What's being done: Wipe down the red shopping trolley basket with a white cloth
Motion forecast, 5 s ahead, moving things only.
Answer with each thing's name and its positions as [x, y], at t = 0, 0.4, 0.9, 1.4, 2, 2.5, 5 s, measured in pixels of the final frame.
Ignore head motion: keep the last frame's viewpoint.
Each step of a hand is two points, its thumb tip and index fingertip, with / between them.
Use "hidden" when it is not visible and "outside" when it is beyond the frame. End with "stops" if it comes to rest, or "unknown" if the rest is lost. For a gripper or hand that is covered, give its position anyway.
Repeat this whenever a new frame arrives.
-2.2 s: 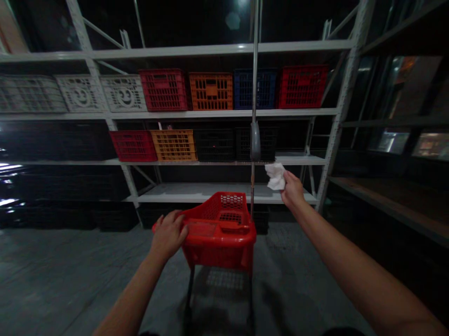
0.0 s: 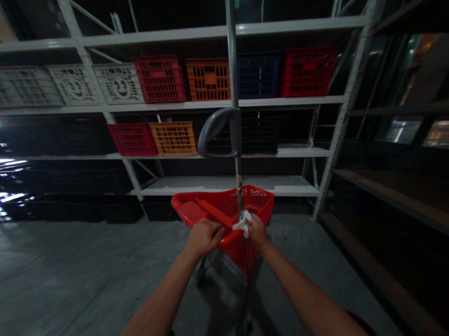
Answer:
red shopping trolley: [228, 217] [231, 213] [230, 211] [231, 214] [228, 222] [228, 229] [233, 241]
white cloth: [243, 223] [247, 230] [249, 229] [255, 221] [246, 221] [223, 236] [200, 204]
left hand: [224, 230]/[219, 236] [227, 222]/[223, 229] [226, 224]/[221, 231] [217, 229]/[214, 235] [206, 231]/[198, 242] [192, 238]/[186, 249] [181, 249]/[179, 262]
right hand: [247, 221]/[243, 216] [241, 238]/[239, 222] [244, 239]/[243, 223] [257, 224]/[256, 211] [252, 232]/[240, 223] [235, 246]/[219, 238] [199, 200]/[201, 205]

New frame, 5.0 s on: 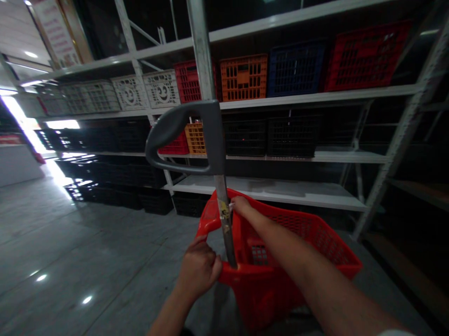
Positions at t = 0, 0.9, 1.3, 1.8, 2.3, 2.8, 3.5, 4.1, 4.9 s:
red shopping trolley: [274, 257] [281, 258] [277, 257] [270, 248] [268, 249] [267, 249] [268, 242] [264, 243] [264, 243]
white cloth: [231, 206] [236, 256] [290, 262] [242, 248] [334, 253] [328, 253] [254, 239] [312, 255] hidden
left hand: [218, 256]/[215, 269] [219, 240]/[214, 251] [217, 238]/[212, 248] [215, 233]/[209, 242] [213, 230]/[207, 238] [211, 231]/[205, 239] [213, 225]/[208, 234] [211, 239]/[197, 224] unknown
right hand: [230, 202]/[231, 208] [234, 263]/[238, 261] [295, 266]/[289, 266] [244, 254]/[237, 241] [344, 260]/[331, 251] [334, 261]/[322, 250] [261, 248]/[250, 238] [325, 264]/[316, 253] [295, 220]/[302, 226]

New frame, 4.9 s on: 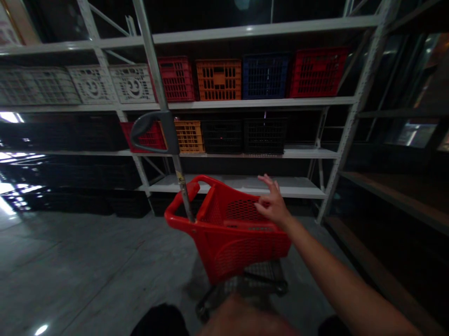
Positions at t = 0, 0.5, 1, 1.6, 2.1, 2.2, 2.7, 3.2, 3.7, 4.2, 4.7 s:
red shopping trolley: [235, 228] [235, 228] [235, 228] [235, 228] [237, 230] [236, 230] [236, 230] [230, 230] [236, 229] [226, 230] [217, 229]
white cloth: hidden hidden hidden [237, 254] [207, 224] [198, 225] [204, 225] [264, 232] [199, 221] [269, 233] [257, 250]
right hand: [257, 204]/[262, 209] [250, 194]/[251, 196] [247, 206]/[251, 209] [243, 259]/[241, 260] [214, 233]/[204, 223] [202, 230]/[193, 220] [211, 231]/[203, 220] [270, 240]/[260, 230] [202, 225]/[197, 219] [275, 238]/[265, 232] [259, 256]/[253, 248]

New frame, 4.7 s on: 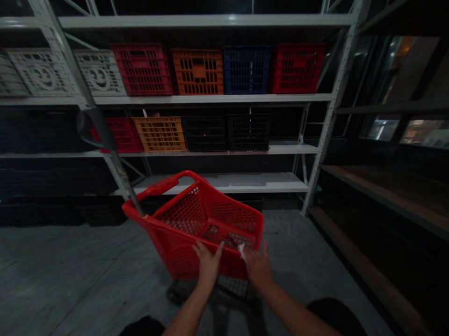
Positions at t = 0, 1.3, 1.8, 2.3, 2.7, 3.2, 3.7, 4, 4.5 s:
red shopping trolley: [202, 231] [206, 226] [208, 227] [211, 228] [212, 230] [209, 232] [209, 234] [206, 233] [210, 237]
white cloth: [242, 250] [248, 243] [220, 264] [253, 242] [250, 234] [242, 242] [236, 221] [239, 237] [236, 231]
left hand: [220, 246]/[198, 240] [204, 240]/[189, 230] unknown
right hand: [245, 256]/[238, 248] [252, 247]/[243, 244] [223, 274]/[215, 268] [261, 244]/[249, 244] [255, 231]/[254, 231] [243, 242]/[246, 246] [237, 217]/[240, 222] [238, 236]/[241, 242] [240, 225]/[241, 231]

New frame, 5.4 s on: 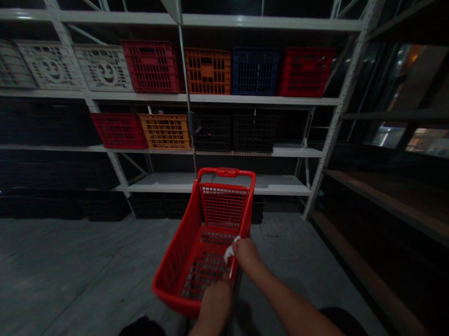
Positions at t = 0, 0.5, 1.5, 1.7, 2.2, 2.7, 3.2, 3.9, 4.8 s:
red shopping trolley: [213, 241] [212, 240] [211, 239] [209, 238] [211, 232] stops
white cloth: [231, 250] [242, 227] [259, 190] [263, 189] [239, 221] [283, 199] [281, 211] [281, 199] [278, 210]
left hand: [228, 282]/[228, 281] [231, 284]/[226, 277] [190, 292]/[191, 288] [186, 286]/[185, 277] [204, 242]/[197, 246] [209, 232]/[202, 243] [241, 226]/[232, 234] [234, 232]/[226, 239] [233, 233]/[225, 240]

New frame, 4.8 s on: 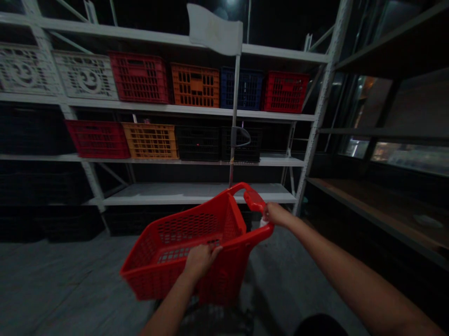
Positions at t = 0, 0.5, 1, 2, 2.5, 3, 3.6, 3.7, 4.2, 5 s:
red shopping trolley: [199, 248] [195, 250] [189, 253] [179, 261] [177, 263] [178, 261] [177, 253] [176, 253] [171, 247] [168, 238]
white cloth: [265, 219] [251, 201] [240, 196] [230, 218] [231, 219] [232, 219] [240, 229] [242, 229] [226, 198] [206, 207]
left hand: [220, 246]/[212, 255] [212, 251]/[204, 260] [206, 255]/[197, 265] [194, 264]/[184, 275] [194, 266]/[185, 277] [196, 263]/[187, 275] [184, 259]/[176, 270] [181, 259]/[173, 271] [166, 246]/[168, 243] [194, 250]/[179, 249]
right hand: [264, 217]/[265, 219] [260, 207]/[257, 201] [243, 205]/[241, 199] [231, 212]/[230, 215] unknown

